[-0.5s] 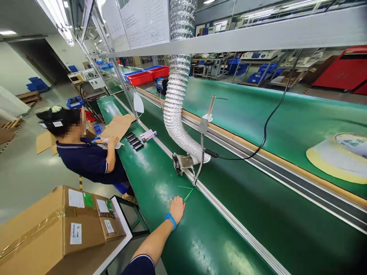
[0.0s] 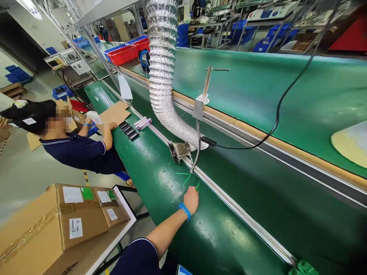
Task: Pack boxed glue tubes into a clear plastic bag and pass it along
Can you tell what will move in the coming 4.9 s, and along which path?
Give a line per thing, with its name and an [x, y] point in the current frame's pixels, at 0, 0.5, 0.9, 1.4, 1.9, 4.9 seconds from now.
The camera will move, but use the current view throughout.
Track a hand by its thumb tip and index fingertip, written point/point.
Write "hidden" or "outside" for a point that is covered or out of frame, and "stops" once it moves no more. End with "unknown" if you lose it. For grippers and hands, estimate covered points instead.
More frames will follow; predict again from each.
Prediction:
bunch of thin green strips: [198, 186] [216, 166] stops
bunch of thin green strips: hidden [188, 202] [192, 195] [224, 180] [237, 169] hidden
left hand: [197, 191]/[196, 189] [186, 180]/[186, 176] [183, 193]/[183, 193] [223, 191]/[224, 181] [214, 198]/[222, 195] unknown

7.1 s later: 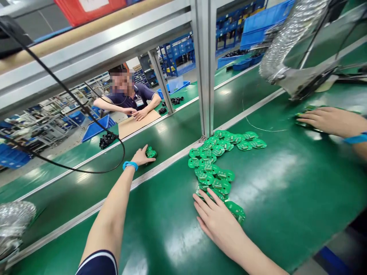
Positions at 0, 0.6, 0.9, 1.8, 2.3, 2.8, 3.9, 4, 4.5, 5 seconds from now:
bunch of green circuit boards: [151, 153] [149, 157] [147, 168] [148, 186] stops
bunch of green circuit boards: [221, 143] [221, 143] [225, 140] [221, 143] [226, 141] [249, 124] [246, 133] stops
bunch of green circuit boards: [218, 189] [218, 189] [218, 189] [218, 189] [218, 189] [218, 189] [220, 198] [223, 198] [217, 196] [213, 181]
left hand: [155, 159]/[147, 145] [152, 161]/[142, 146] [153, 171]/[142, 154] [214, 156]/[203, 136] [224, 157]/[211, 135] [254, 142]/[236, 119] [233, 176]/[215, 156] [237, 189]/[216, 159] [234, 234]/[217, 195] [223, 185]/[196, 160]
right hand: [196, 215]/[193, 204] [237, 162]/[236, 155] [247, 137]/[259, 134] [238, 134]/[246, 124] [232, 125]/[231, 127] unknown

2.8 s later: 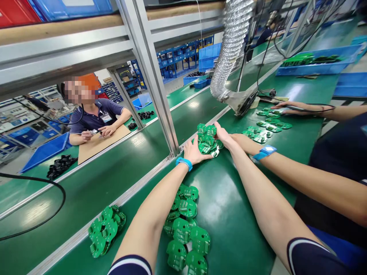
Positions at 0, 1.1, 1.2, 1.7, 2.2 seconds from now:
bunch of green circuit boards: [208, 140] [205, 150] stops
bunch of green circuit boards: [186, 231] [187, 236] [188, 243] [186, 235] [181, 218]
left hand: [213, 157]/[197, 136] [196, 202]/[179, 179] [198, 220]/[176, 186] outside/[180, 232] [186, 216]/[157, 189]

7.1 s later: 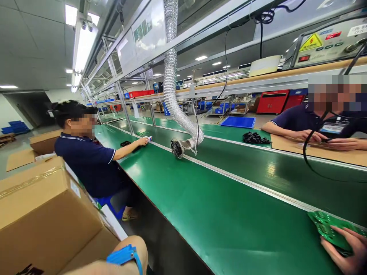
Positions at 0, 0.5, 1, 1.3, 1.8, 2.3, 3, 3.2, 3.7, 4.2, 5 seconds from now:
white, pink and blue glue box: [146, 140] [146, 140] [185, 170] [273, 189] [304, 195] [315, 197] [293, 195] [301, 197] [353, 198] [307, 191] hidden
white glue tube: hidden hidden hidden hidden hidden hidden hidden hidden [253, 183] [234, 170] [232, 175]

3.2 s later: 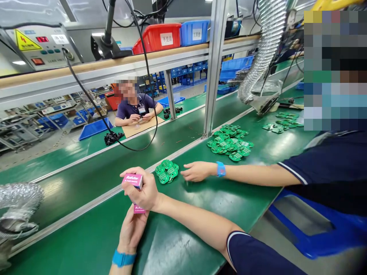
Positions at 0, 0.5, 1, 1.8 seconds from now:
white, pink and blue glue box: [136, 193] [140, 183] [131, 192] hidden
white glue tube: hidden [122, 197] [103, 202] [104, 209]
left hand: [136, 203]/[137, 196] [112, 203]/[115, 200] [103, 209]/[103, 205] [106, 210]/[107, 207]
right hand: [121, 184]/[121, 177] [135, 168]/[135, 164] [143, 161]/[144, 166] unknown

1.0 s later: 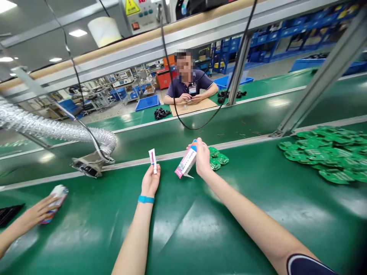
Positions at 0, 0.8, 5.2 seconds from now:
white, pink and blue glue box: [187, 160] hidden [180, 183]
white glue tube: [153, 160] [153, 166] [183, 222]
left hand: [153, 166]/[153, 163] [154, 167]/[156, 166] [176, 213]/[180, 208]

